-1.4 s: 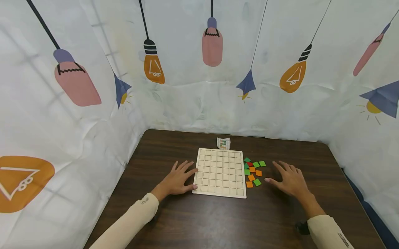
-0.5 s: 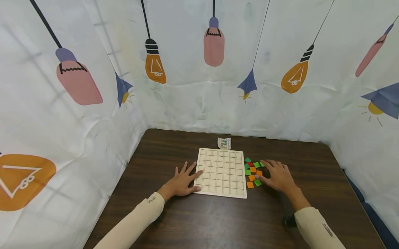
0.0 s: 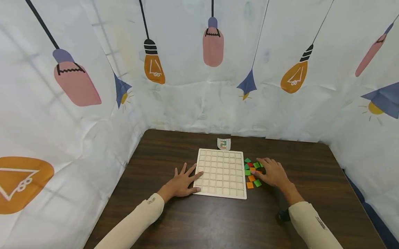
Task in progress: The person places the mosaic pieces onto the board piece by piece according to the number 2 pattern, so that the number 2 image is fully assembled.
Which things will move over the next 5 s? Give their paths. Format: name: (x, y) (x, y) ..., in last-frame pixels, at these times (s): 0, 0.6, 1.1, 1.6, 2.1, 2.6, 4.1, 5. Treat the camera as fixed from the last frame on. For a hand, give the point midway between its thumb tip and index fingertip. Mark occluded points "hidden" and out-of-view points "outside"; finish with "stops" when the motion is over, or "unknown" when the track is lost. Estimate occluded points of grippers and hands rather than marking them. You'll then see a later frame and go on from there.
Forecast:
right hand: (250, 167) (246, 161) (242, 161) stops

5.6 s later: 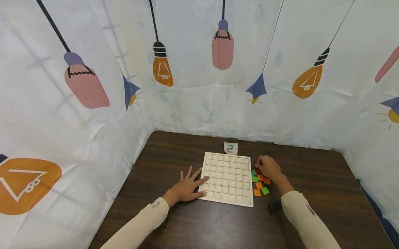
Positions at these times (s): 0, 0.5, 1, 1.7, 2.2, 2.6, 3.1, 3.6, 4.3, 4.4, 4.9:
dark green quarter-circle tile: (257, 165) (259, 164) (259, 165) (259, 165) (259, 164) (258, 164) (257, 162) (252, 162) (245, 163) (244, 162) (240, 163)
right hand: (252, 167) (253, 167) (254, 167) (254, 167) (253, 167) (254, 166) (250, 163) (244, 164) (238, 165) (238, 164) (234, 165)

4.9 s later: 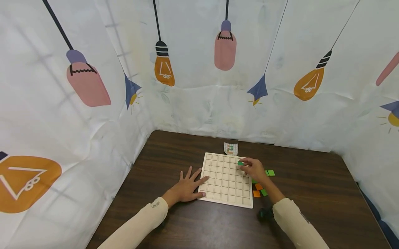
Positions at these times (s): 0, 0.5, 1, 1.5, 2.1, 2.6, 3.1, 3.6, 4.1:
dark green quarter-circle tile: (241, 164) (236, 164) (234, 165) stops
right hand: (234, 166) (229, 167) (227, 168) (227, 167) (227, 167) (227, 167) (227, 167) (237, 166) (262, 170)

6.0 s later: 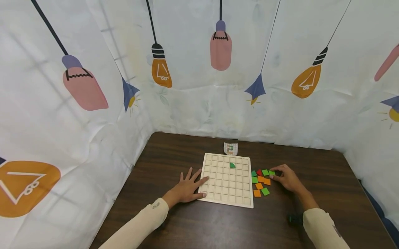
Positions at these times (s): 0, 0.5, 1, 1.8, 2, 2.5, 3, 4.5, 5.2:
light green square tile: (272, 173) (274, 171) (275, 169) (260, 164) (256, 163) (244, 164) (233, 165) (226, 164) (226, 164)
right hand: (267, 175) (268, 172) (269, 170) (255, 166) (250, 165) (237, 166) (228, 167) (219, 167) (220, 166)

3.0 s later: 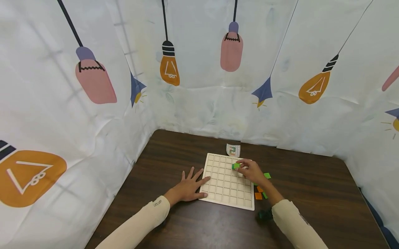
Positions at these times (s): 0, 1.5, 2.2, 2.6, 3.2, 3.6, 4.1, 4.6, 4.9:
right hand: (231, 168) (222, 167) (222, 167) (222, 167) (224, 167) (234, 168) (251, 176) (263, 183) (266, 186)

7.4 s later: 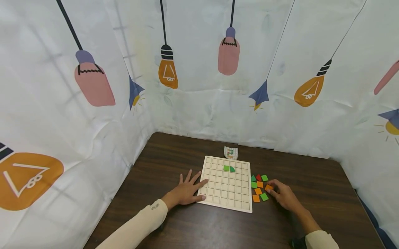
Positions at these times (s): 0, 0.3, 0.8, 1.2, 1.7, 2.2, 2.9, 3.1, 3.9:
orange square tile: (269, 188) (269, 188) (268, 185) (260, 182) (251, 178) (241, 175) (232, 170) (229, 169) (221, 167)
right hand: (262, 189) (261, 188) (260, 186) (253, 183) (246, 180) (235, 178) (226, 172) (223, 171) (215, 169)

